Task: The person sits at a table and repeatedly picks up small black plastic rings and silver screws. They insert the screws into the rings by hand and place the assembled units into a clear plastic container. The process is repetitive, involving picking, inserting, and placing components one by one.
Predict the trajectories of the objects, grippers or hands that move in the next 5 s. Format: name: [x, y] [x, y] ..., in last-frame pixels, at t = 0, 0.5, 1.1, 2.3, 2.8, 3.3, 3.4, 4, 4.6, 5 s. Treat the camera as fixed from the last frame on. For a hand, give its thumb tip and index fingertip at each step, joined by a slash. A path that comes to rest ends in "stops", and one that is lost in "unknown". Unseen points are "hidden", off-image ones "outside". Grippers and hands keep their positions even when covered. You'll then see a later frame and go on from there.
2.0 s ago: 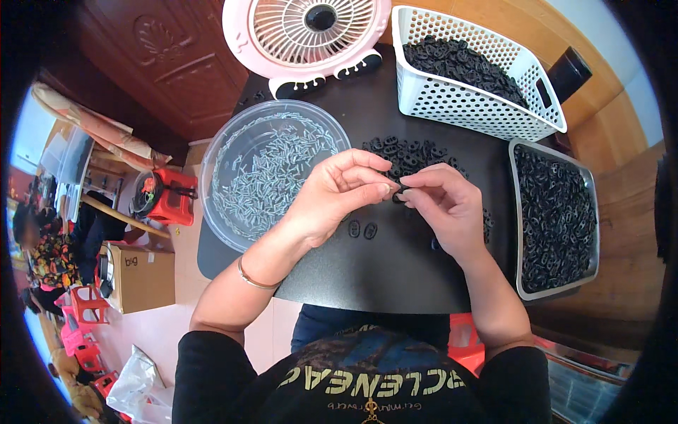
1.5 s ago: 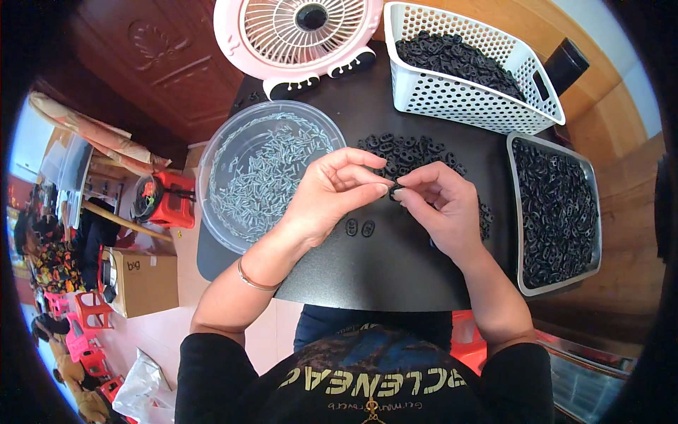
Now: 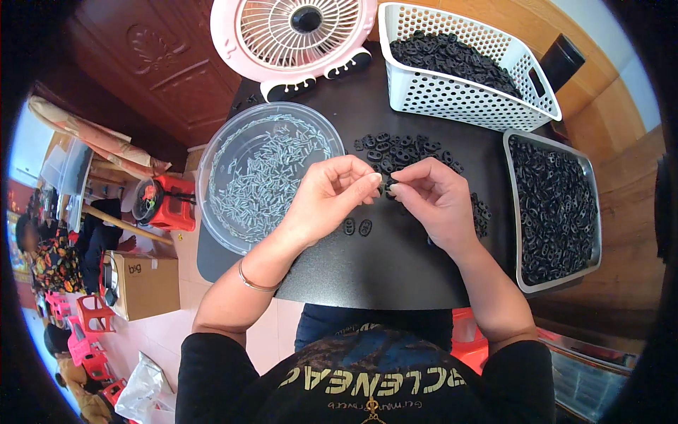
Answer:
black plastic ring insert: [389, 183] [388, 185] [412, 162] [398, 179] [397, 179] [399, 171] [397, 173] [400, 172] [398, 179] [396, 181]
black oval plastic ring: hidden hidden hidden [378, 173] [378, 172] [383, 171] [380, 171] [387, 175] [392, 180] [390, 181]
left hand: [377, 178]/[377, 186] [379, 182]/[379, 186] [370, 203]/[382, 187] [371, 175]/[379, 158] [373, 176]/[382, 156] [378, 175]/[384, 159] [377, 176]/[381, 159] [381, 185]/[385, 164] [388, 190]/[393, 171] [384, 188]/[390, 168]
right hand: [397, 188]/[398, 179] [396, 190]/[396, 180] [417, 166]/[414, 154] [407, 186]/[403, 173] [409, 180]/[409, 171] [408, 183]/[407, 157] [408, 180]/[405, 153] [410, 178]/[407, 168] [403, 186]/[402, 174] [402, 188]/[405, 179]

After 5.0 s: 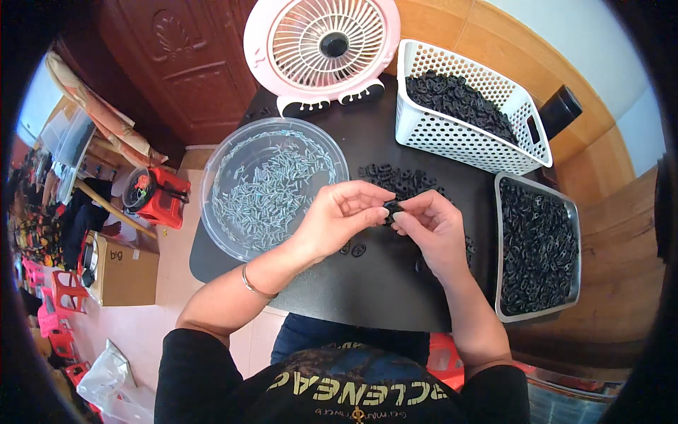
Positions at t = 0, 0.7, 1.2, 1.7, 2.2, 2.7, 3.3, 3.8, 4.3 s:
left hand: [384, 214]/[391, 197] [382, 214]/[390, 201] [379, 206]/[381, 204] [378, 209]/[378, 208] [377, 211]/[378, 211] [376, 209]/[375, 211] [376, 210]/[374, 209] [381, 216]/[378, 200] [319, 164]/[319, 153]
right hand: [399, 216]/[403, 209] [397, 217]/[401, 210] [387, 224]/[390, 199] [386, 227]/[391, 203] [385, 229]/[388, 206] [386, 227]/[387, 207] [382, 228]/[385, 203] [387, 230]/[388, 208] [488, 74]/[499, 54]

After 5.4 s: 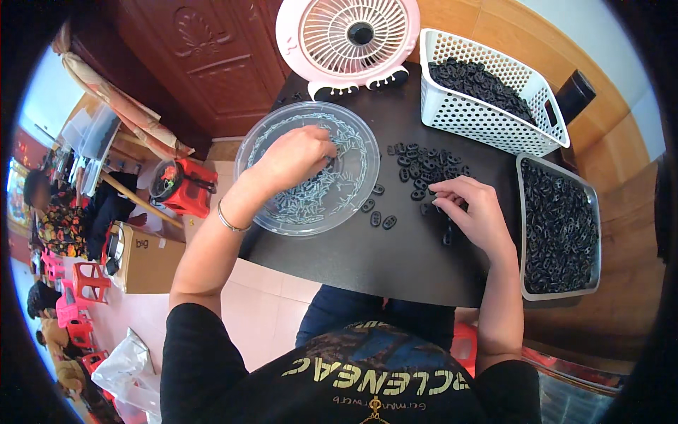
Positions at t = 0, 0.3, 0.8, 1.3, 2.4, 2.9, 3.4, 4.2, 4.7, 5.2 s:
small silver screw: hidden hidden hidden hidden [411, 153] [410, 163] [405, 164] [414, 174] stops
left hand: [320, 161]/[329, 155] [320, 162]/[328, 158] [324, 161]/[329, 158] [323, 155]/[323, 154] [406, 155]/[410, 148] [402, 164]/[410, 160] [400, 165]/[406, 161] [406, 171]/[406, 162] [405, 181]/[409, 160] [407, 184]/[411, 162]
right hand: [441, 201]/[438, 187] [440, 200]/[437, 186] [441, 199]/[438, 187] [443, 198]/[442, 189] [448, 220]/[448, 212] [441, 206]/[435, 199] [442, 221]/[442, 208] [431, 182]/[429, 170] [425, 185]/[428, 159] [426, 182]/[433, 161]

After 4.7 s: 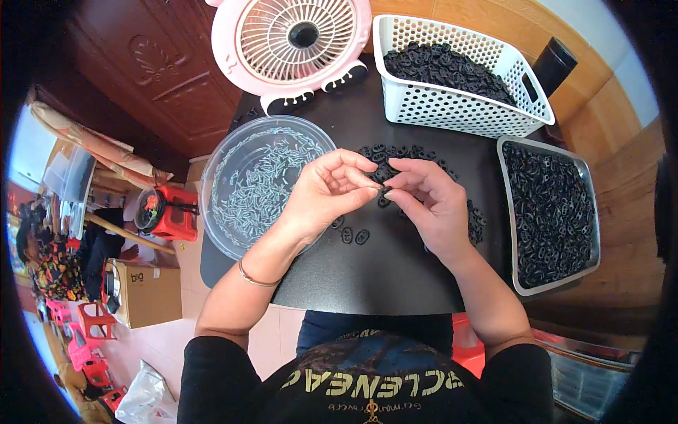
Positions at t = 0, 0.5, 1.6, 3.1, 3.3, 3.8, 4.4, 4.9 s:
black plastic ring insert: [386, 189] [387, 187] [404, 167] [389, 183] stops
left hand: [371, 193]/[372, 169] [373, 196]/[375, 171] [382, 214]/[389, 196] [365, 184]/[379, 169] [367, 187]/[379, 171] [362, 176]/[374, 156] [373, 184]/[377, 164] [372, 183]/[384, 167]
right hand: [394, 194]/[393, 165] [395, 191]/[400, 165] [413, 172]/[407, 162] [397, 194]/[394, 176] [396, 195]/[394, 177] [398, 195]/[394, 178] [399, 193]/[396, 175] [396, 193]/[395, 181]

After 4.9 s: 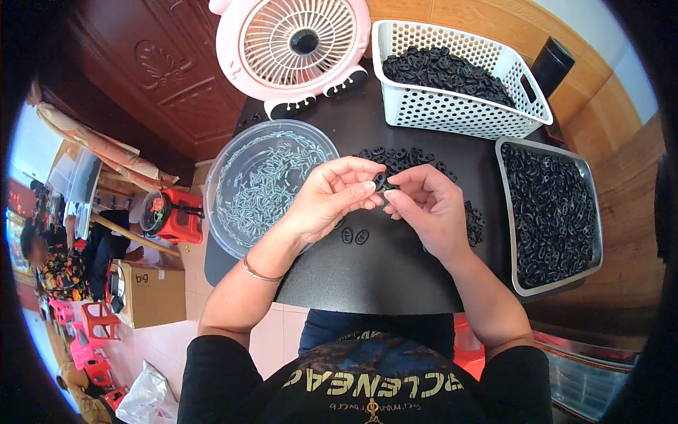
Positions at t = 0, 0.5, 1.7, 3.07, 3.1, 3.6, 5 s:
left hand: [371, 184]/[382, 169] [367, 184]/[381, 172] [371, 186]/[381, 176] [369, 185]/[375, 178] stops
right hand: [393, 194]/[393, 182] [387, 200]/[392, 192] [389, 198]/[397, 193] [390, 198]/[396, 196] [390, 198]/[397, 196] [390, 195]/[396, 194] [384, 202]/[388, 194]

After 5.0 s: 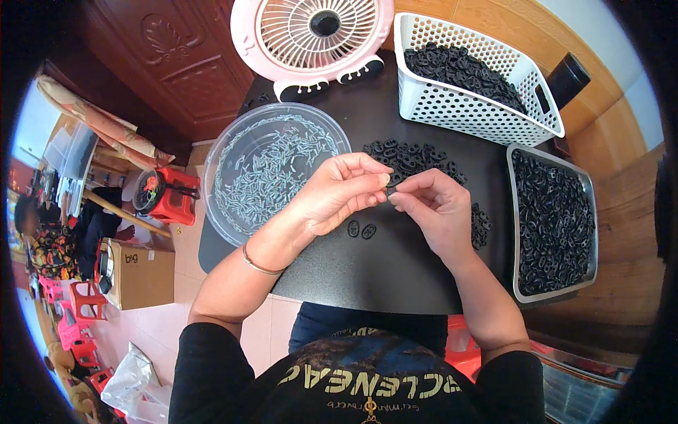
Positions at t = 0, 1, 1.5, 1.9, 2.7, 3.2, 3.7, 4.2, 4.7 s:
black plastic ring insert: [392, 189] [397, 187] [398, 190] [398, 187] [402, 184] [400, 180] [404, 181] [402, 185] [402, 189]
right hand: [396, 197]/[401, 190] [395, 201]/[397, 172] [394, 205]/[396, 177] [395, 200]/[396, 172] [402, 197]/[395, 171] [401, 194]/[397, 164] [404, 196]/[396, 166] [396, 199]/[397, 172] [395, 204]/[396, 176]

